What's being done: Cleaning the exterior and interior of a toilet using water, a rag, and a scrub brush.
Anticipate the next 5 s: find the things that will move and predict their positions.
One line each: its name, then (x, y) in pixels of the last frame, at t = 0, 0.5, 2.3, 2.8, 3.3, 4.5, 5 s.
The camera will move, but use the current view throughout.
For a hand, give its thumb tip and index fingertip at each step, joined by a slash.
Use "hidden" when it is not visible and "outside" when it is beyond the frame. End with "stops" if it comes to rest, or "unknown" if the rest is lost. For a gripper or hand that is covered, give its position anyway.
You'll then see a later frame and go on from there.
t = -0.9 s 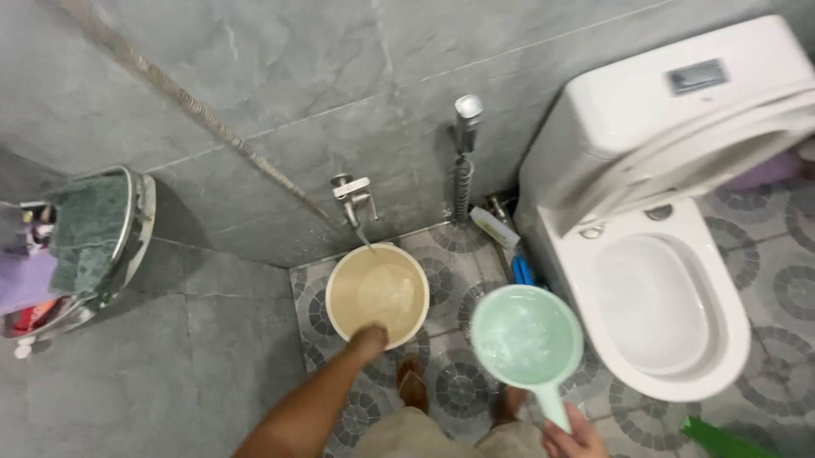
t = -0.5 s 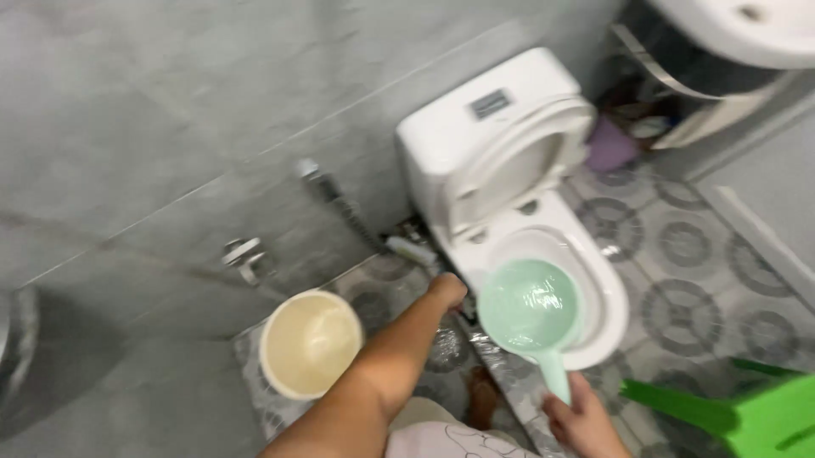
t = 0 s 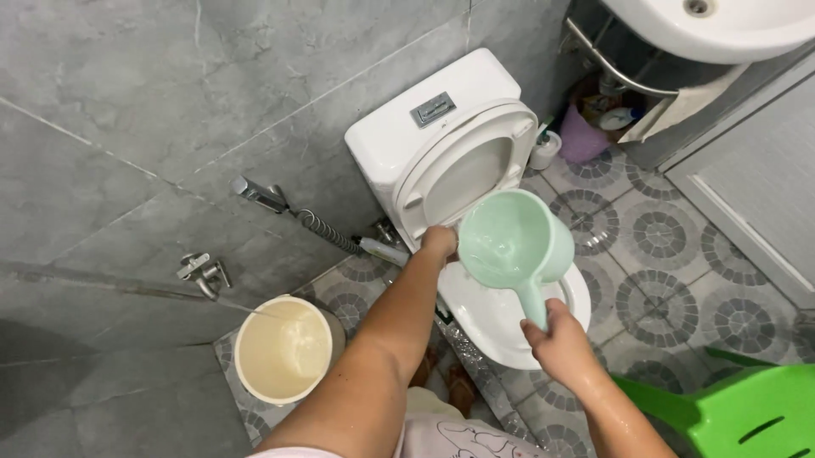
mint green plastic water dipper: (514, 244) (547, 225) hidden hidden (587, 411) (575, 407) (574, 396)
left hand: (453, 238)/(455, 244) (481, 204)/(489, 204) (387, 152)/(387, 146) (427, 111)/(424, 111) (429, 113)/(428, 118) (419, 107)/(418, 111) (420, 106)/(417, 112)
right hand: (522, 323)/(535, 320) (545, 289)/(562, 278) unknown

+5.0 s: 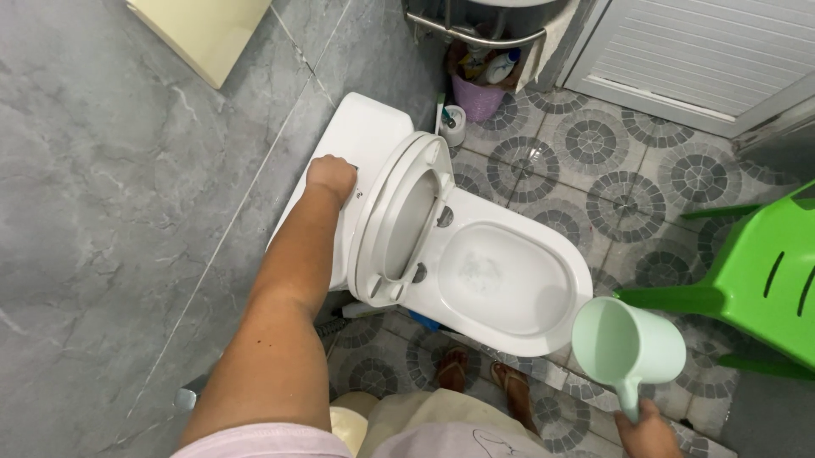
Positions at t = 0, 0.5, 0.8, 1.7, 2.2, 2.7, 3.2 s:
mint green plastic water dipper: (627, 346) (629, 342) (589, 321) outside outside (347, 455) (347, 455)
left hand: (341, 177)/(341, 182) (336, 180)/(335, 183) (321, 208)/(318, 193) outside outside (393, 392)/(392, 385) (391, 330)/(412, 292)
right hand: (615, 413)/(638, 399) (626, 407)/(647, 392) (619, 386)/(624, 377) (509, 406)/(500, 392) (577, 431)/(577, 413) (592, 357)/(589, 347) (659, 218)/(607, 219)

